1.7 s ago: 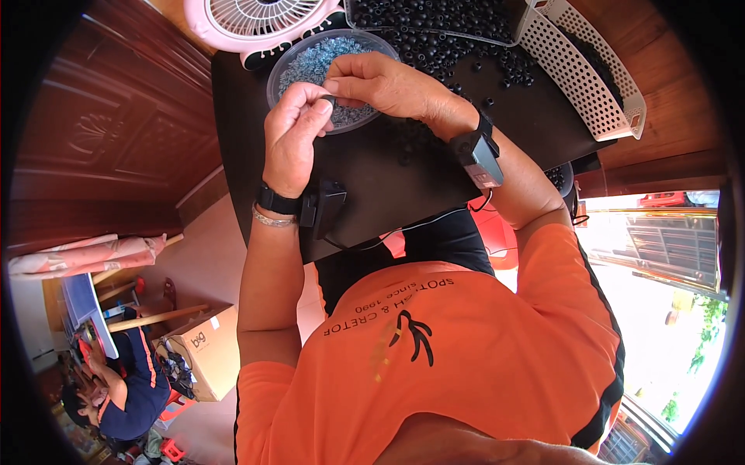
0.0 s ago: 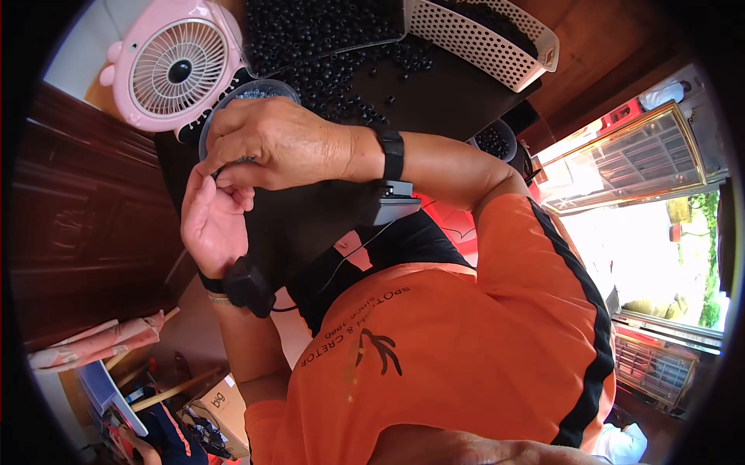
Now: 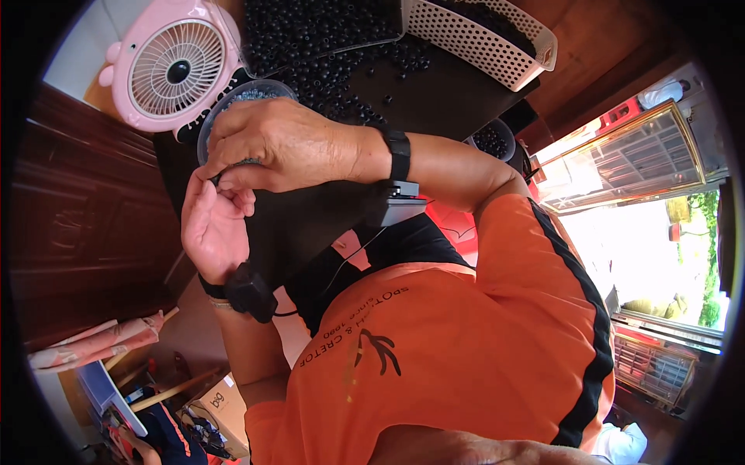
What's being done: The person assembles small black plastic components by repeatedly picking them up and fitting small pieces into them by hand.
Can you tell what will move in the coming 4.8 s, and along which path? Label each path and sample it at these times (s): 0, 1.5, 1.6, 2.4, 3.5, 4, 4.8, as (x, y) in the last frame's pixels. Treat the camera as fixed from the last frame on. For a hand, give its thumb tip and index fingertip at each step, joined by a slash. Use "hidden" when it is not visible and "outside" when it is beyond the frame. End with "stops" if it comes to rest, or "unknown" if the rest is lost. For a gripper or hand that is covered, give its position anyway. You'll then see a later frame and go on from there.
small black plastic cap: (215, 179) (306, 202) (306, 203) (302, 199) (315, 202) (312, 202) (299, 199)
small black plastic ring: hidden (347, 141) (343, 142) (303, 197) (317, 202) (313, 202) hidden
left hand: (203, 181)/(221, 168) (296, 208)/(309, 203) (297, 208)/(310, 203) (293, 205)/(311, 188) (305, 206)/(319, 202) (303, 205)/(318, 200) (288, 200)/(299, 195)
right hand: (237, 181)/(219, 169) (356, 139)/(346, 134) (352, 142)/(340, 136) (309, 199)/(298, 192) (326, 200)/(315, 197) (321, 199)/(316, 195) (307, 206)/(303, 191)

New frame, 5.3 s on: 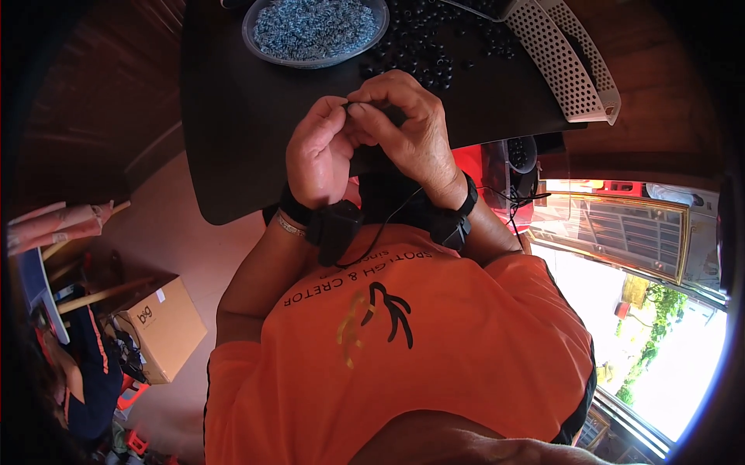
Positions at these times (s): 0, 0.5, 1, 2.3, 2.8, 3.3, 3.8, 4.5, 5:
left hand: (330, 108)/(350, 103) (338, 107)/(358, 106) (332, 105)/(355, 104) (334, 106)/(353, 107) (334, 106)/(354, 107) (339, 108)/(347, 116) (335, 107)/(354, 106) (340, 107)/(358, 108) (346, 109)/(365, 110)
right hand: (359, 113)/(359, 99) (362, 110)/(359, 101) (356, 107)/(356, 97) (359, 115)/(357, 101) (355, 125)/(355, 106) (355, 124)/(357, 103) (425, 74)/(433, 55) (467, 68)/(469, 54) (427, 94)/(424, 77)

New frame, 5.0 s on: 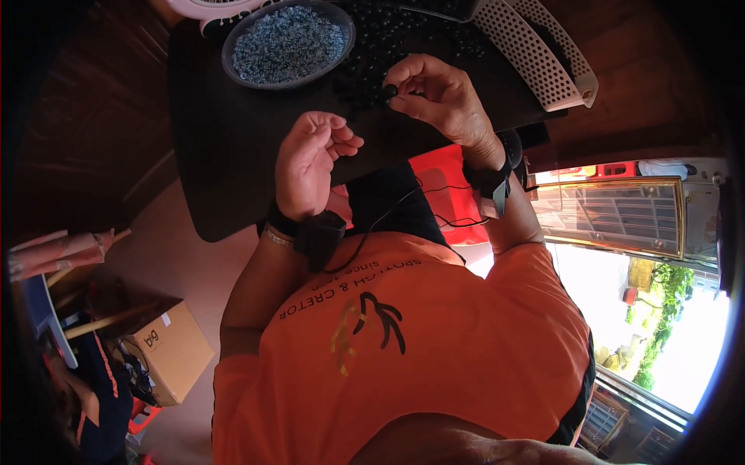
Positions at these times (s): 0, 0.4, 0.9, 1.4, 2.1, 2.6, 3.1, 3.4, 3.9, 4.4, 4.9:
small black plastic cap: (390, 91) (338, 129) (326, 124) (330, 128) (332, 128) (332, 128) (329, 126) (330, 124) (334, 126) (331, 131) (327, 136)
tiny translucent blue insert: hidden hidden hidden hidden hidden hidden (316, 41) (333, 123) (336, 126) (332, 130) (328, 135)
left hand: (320, 125)/(338, 124) (329, 127)/(342, 127) (317, 127)/(332, 124) (321, 131)/(334, 127) (323, 130)/(335, 129) (322, 131)/(335, 129) (319, 129)/(333, 129) (321, 125)/(332, 123) (323, 128)/(336, 126) (311, 128)/(329, 129) (316, 138)/(332, 139)
right hand: (394, 101)/(389, 86) (351, 137)/(338, 123) (335, 53)/(328, 37) (315, 52)/(313, 46) (315, 57)/(314, 52) (311, 36)/(311, 29) (324, 39)/(315, 40) (335, 118)/(329, 114) (336, 113)/(335, 115) (321, 125)/(323, 122) (422, 55)/(421, 46)

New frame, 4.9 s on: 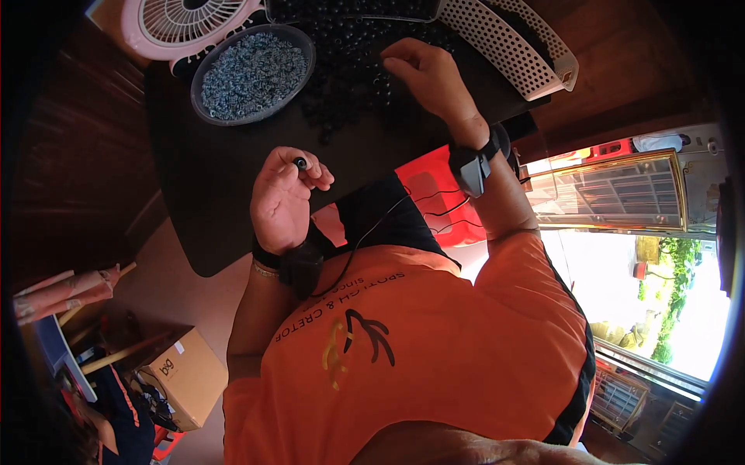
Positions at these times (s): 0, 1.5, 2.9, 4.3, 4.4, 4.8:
small black plastic cap: (299, 164) (306, 155) (295, 152) (296, 152) (296, 154) (420, 5)
small black plastic ring: hidden (319, 147) (301, 150) hidden hidden hidden
left hand: (288, 168)/(304, 166) (294, 158)/(309, 156) (281, 153)/(295, 146) (284, 154)/(293, 159) (284, 154)/(291, 159) (285, 155)/(303, 148)
right hand: (388, 64)/(386, 54) (327, 140)/(314, 136) (303, 162)/(301, 140) (304, 161)/(296, 143) (304, 164)/(295, 146) (421, 20)/outside

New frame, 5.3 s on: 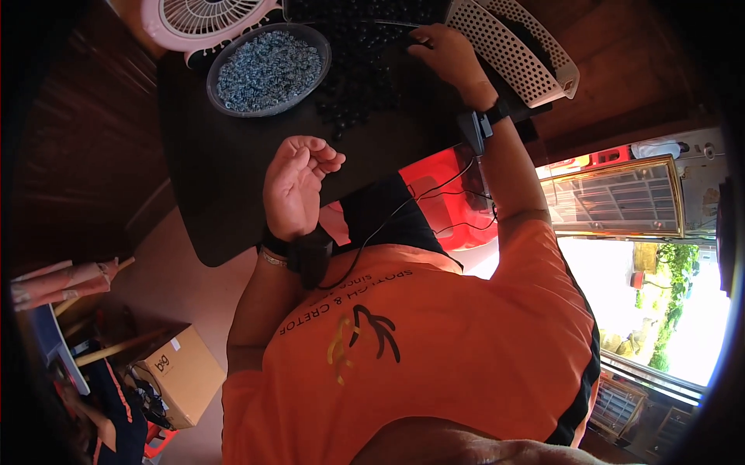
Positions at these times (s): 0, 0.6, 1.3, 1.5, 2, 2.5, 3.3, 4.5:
small black plastic cap: hidden (362, 90) (319, 148) (318, 146) (317, 152) (321, 155) (322, 154) (244, 42)
left hand: (301, 149)/(317, 146) (306, 148)/(323, 145) (311, 153)/(323, 149) (309, 152)/(321, 148) (309, 156)/(322, 151) (313, 158)/(328, 156) (314, 156)/(328, 155) (239, 41)/(250, 38)
right hand: (416, 42)/(417, 31) (366, 100)/(359, 75) (321, 109)/(308, 96) (309, 56)/(316, 50) (308, 59)/(318, 57) (291, 66)/(290, 59) (302, 64)/(300, 60) (285, 30)/(280, 32)

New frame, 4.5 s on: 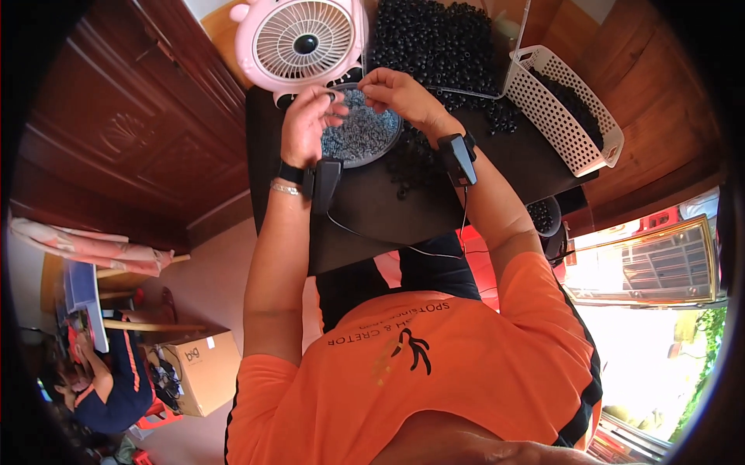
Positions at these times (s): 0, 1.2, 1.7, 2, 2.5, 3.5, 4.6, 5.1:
small black plastic cap: (329, 96) (344, 114) (354, 120) (335, 110) (337, 113) (345, 115) (342, 103) (340, 98)
tiny translucent blue insert: (359, 87) (354, 110) (355, 111) (356, 103) (347, 110) (348, 115) hidden hidden
left hand: (325, 96)/(335, 94) (339, 112)/(347, 113) (351, 119)/(358, 120) (326, 109)/(338, 111) (326, 111)/(340, 114) (336, 112)/(345, 118) (333, 101)/(343, 106) (318, 98)/(327, 96)
right hand: (364, 89)/(359, 90) (358, 109)/(356, 104) (358, 112)/(356, 109) (358, 107)/(357, 100) (353, 112)/(350, 111) (353, 117)/(355, 118) (351, 111)/(347, 98) (418, 158)/(412, 145)

